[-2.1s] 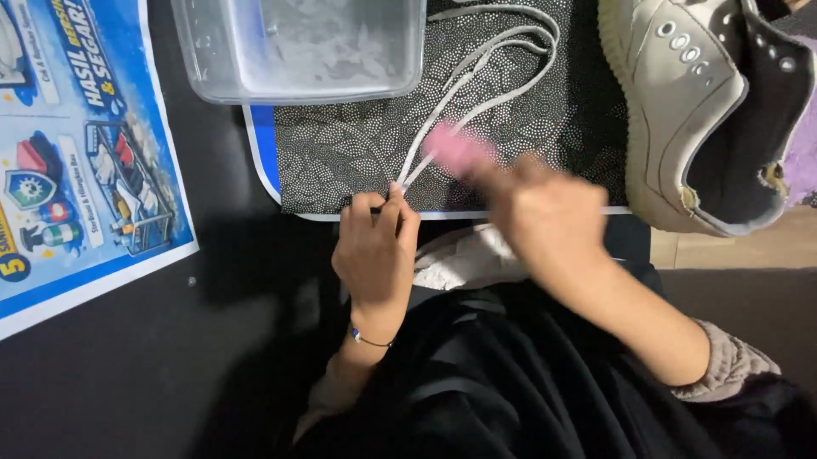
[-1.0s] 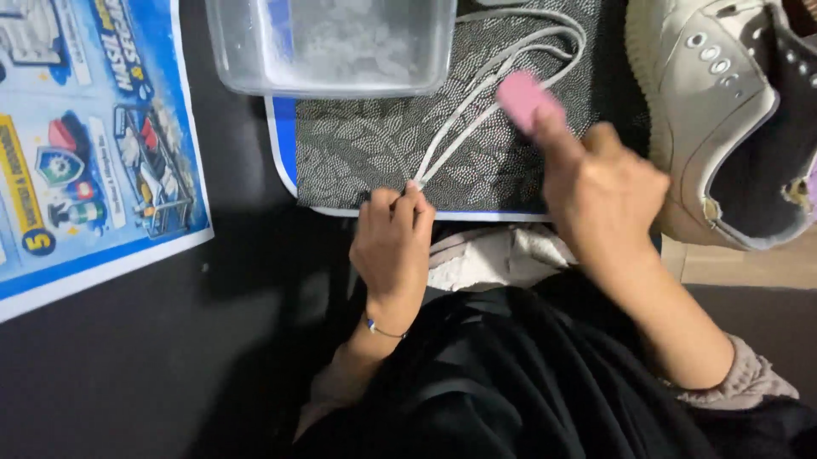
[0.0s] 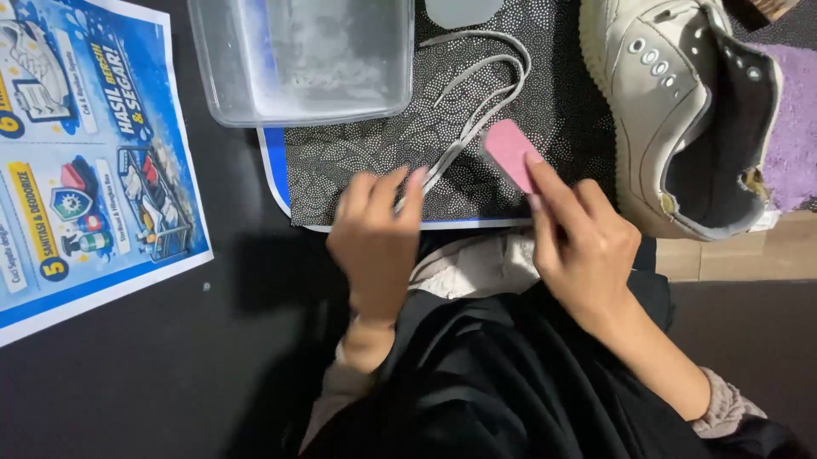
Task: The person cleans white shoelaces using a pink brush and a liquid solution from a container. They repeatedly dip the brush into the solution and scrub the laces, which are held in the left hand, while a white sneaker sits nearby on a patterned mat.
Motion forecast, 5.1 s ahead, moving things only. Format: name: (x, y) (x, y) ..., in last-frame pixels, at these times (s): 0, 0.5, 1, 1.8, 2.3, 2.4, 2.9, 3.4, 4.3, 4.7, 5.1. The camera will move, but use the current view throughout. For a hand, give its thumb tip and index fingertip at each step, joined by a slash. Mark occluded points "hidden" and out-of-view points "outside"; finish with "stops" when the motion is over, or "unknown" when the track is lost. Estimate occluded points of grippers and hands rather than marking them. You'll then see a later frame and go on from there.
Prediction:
pink brush with white bristles: (517, 157) (590, 155) (549, 132) (532, 146) (512, 168) (529, 150) (533, 141) (499, 160) (361, 46) (387, 71) (383, 67)
white shoelace: (461, 140) (496, 132) (456, 179) (463, 169) (463, 166) (464, 167) (465, 169) (454, 172) (425, 184) stops
left hand: (421, 171)/(407, 174) (483, 142)/(487, 134) (418, 204)/(441, 185) (445, 202)/(457, 181) (444, 205)/(456, 177) (445, 203)/(456, 177) (446, 199)/(456, 177) (444, 187)/(450, 177) (419, 215)/(425, 188) (422, 208)/(420, 188) (423, 213)/(426, 197)
right hand: (543, 192)/(536, 158) (594, 197)/(597, 158) (542, 169)/(555, 148) (568, 183)/(565, 128) (543, 217)/(509, 169) (564, 196)/(523, 150) (564, 181)/(523, 128) (551, 218)/(497, 161) (403, 89)/(370, 51) (451, 99)/(412, 70) (447, 115)/(411, 80)

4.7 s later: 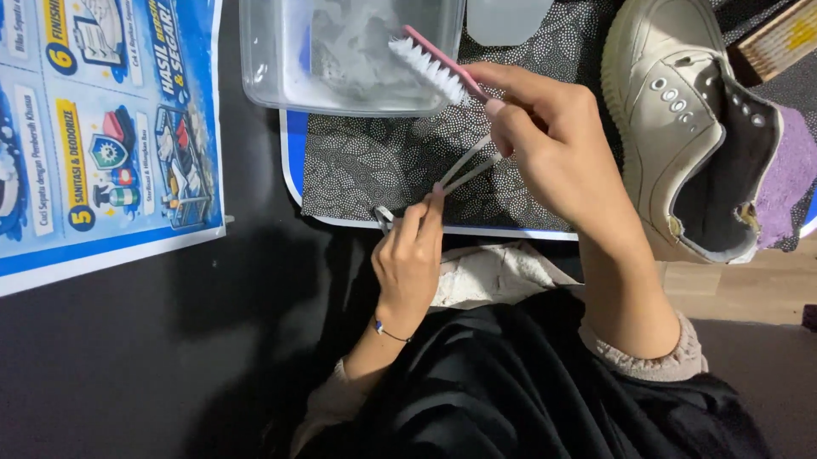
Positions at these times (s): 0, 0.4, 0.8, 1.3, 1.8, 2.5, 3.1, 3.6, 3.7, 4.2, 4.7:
pink brush with white bristles: (439, 69) (432, 65) (474, 190) (509, 176) (496, 183) (476, 198) (471, 198) (471, 176) (476, 183) (460, 203) (498, 147)
white shoelace: (447, 182) (444, 189) (437, 192) (444, 186) (443, 188) (436, 192) (439, 190) (436, 188) (435, 183) (439, 167) (439, 184)
left hand: (436, 209)/(438, 189) (435, 214)/(441, 199) (428, 205)/(436, 212) (436, 197)/(434, 198) (435, 199)/(431, 207) stops
right hand: (496, 102)/(461, 72) (483, 120)/(458, 81) (512, 228)/(492, 200) (536, 219)/(517, 182) (518, 236)/(499, 188) (508, 240)/(490, 223) (509, 225)/(462, 191) (500, 207)/(474, 170) (469, 215)/(469, 173) (494, 245)/(460, 205) (520, 193)/(489, 140)

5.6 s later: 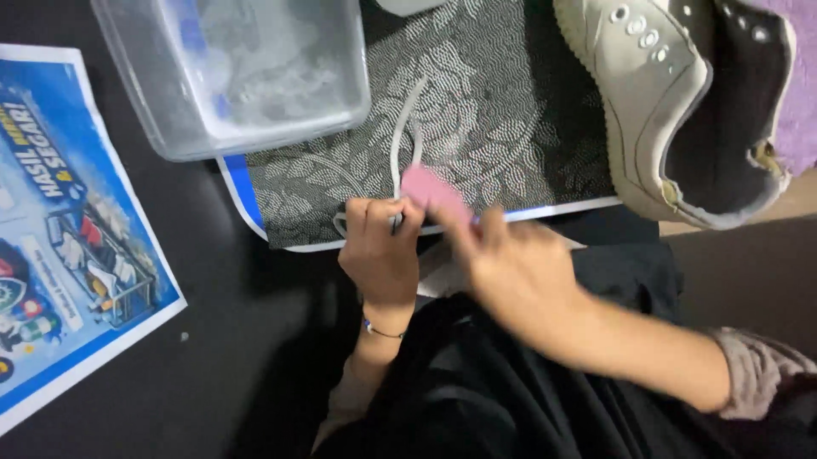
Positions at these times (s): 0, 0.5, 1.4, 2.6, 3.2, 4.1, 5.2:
pink brush with white bristles: (438, 196) (462, 106) (431, 131) (534, 102) (513, 100) (300, 60) (364, 84)
white shoelace: (400, 179) (402, 184) (401, 186) (404, 171) (405, 193) (336, 218) (403, 188)
left hand: (401, 199)/(399, 209) (400, 196)/(399, 216) (394, 198)/(396, 220) (396, 176)/(388, 185) (391, 213)/(396, 209) (387, 197)/(383, 206) (408, 205)/(397, 202)
right hand: (483, 236)/(437, 191) (512, 151)/(458, 108) (471, 153)/(412, 123) (560, 152)/(550, 98) (525, 152)/(534, 91) (352, 95)/(357, 114) (441, 127)/(392, 78)

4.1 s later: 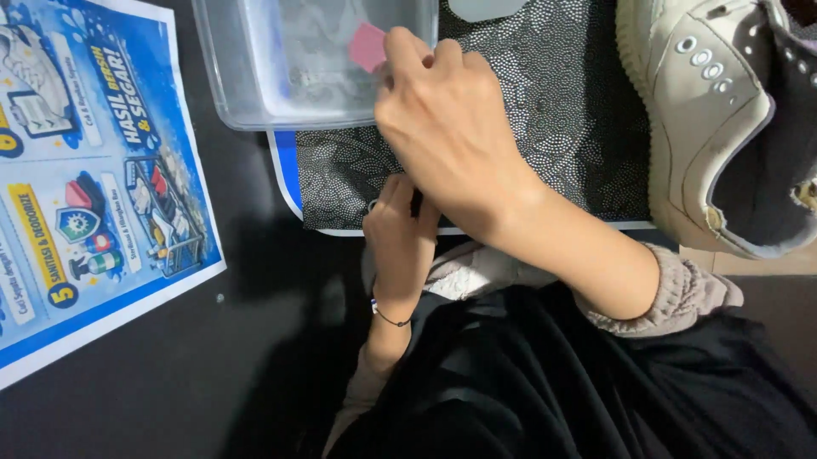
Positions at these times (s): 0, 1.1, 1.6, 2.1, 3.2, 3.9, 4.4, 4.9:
pink brush with white bristles: (375, 50) (437, 77) (388, 88) (464, 122) (472, 166) (478, 153) (494, 120) (493, 139)
white shoelace: (375, 205) (444, 185) (444, 189) (445, 188) (446, 184) stops
left hand: (427, 192)/(421, 200) (445, 202)/(436, 197) (448, 201)/(441, 190) (444, 199)/(439, 194) (440, 193)/(440, 206) stops
right hand: (417, 88)/(418, 107) (501, 127)/(467, 74) (444, 152)/(409, 97) (516, 158)/(482, 112) (500, 200)/(482, 163) (514, 189)/(482, 150) (514, 156)/(507, 142) (513, 173)/(517, 177)

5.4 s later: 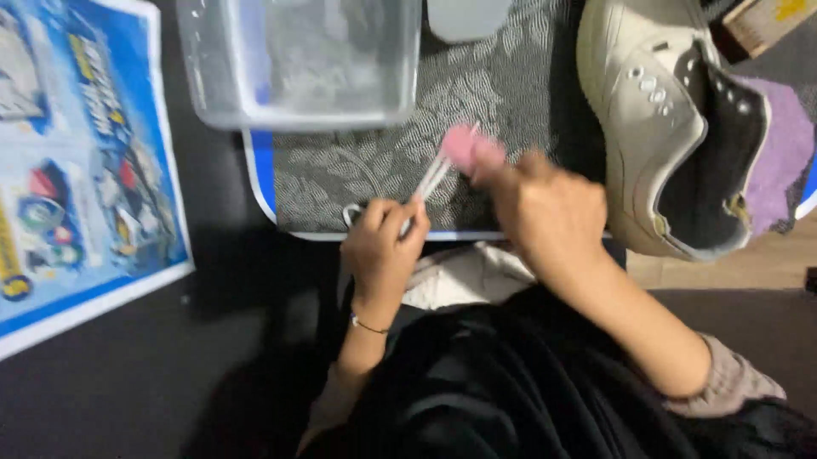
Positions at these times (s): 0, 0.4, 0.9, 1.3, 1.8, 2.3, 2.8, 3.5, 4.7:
pink brush with white bristles: (475, 152) (473, 142) (455, 165) (474, 118) (437, 194) (479, 128) (442, 194) (470, 145) (422, 217)
white shoelace: (425, 189) (426, 188) (425, 192) (428, 187) (437, 166) (426, 187) (441, 165) (426, 188) (427, 187)
left hand: (417, 203)/(414, 212) (416, 201)/(417, 214) (416, 203)/(417, 216) (416, 204)/(414, 214) (408, 208)/(409, 219) (412, 203)/(413, 216) (411, 205)/(413, 215) (413, 205)/(413, 214) (409, 227)/(402, 232)
right hand: (493, 190)/(498, 191) (485, 171)/(482, 142) (477, 190)/(460, 167) (479, 145)/(489, 144) (459, 230)/(466, 228) (491, 162)/(496, 157) (468, 228)/(462, 223) (487, 173)/(492, 174) (456, 249)/(445, 238)

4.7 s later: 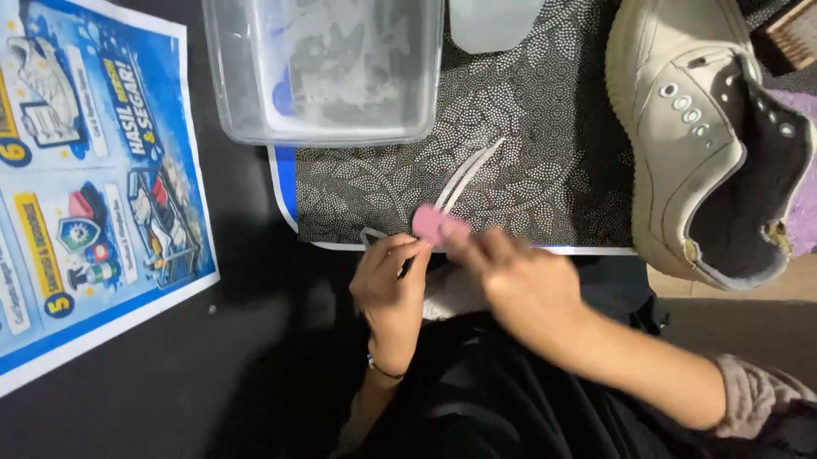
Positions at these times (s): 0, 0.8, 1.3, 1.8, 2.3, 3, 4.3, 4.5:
pink brush with white bristles: (443, 228) (563, 195) (579, 200) (530, 190) (461, 200) (483, 195) (504, 144) (476, 173)
white shoelace: (448, 198) (440, 214) (431, 205) (440, 201) (423, 209) (429, 204) stops
left hand: (430, 238)/(422, 242) (422, 239)/(422, 239) (420, 231)/(418, 237) (430, 218)/(429, 222) (419, 218)/(409, 239) (418, 216)/(408, 234) stops
right hand: (476, 261)/(465, 250) (571, 223)/(576, 171) (585, 240)/(600, 180) (569, 230)/(544, 199) (487, 232)/(464, 204) (518, 223)/(469, 184) (537, 185)/(496, 141) (511, 202)/(466, 165)

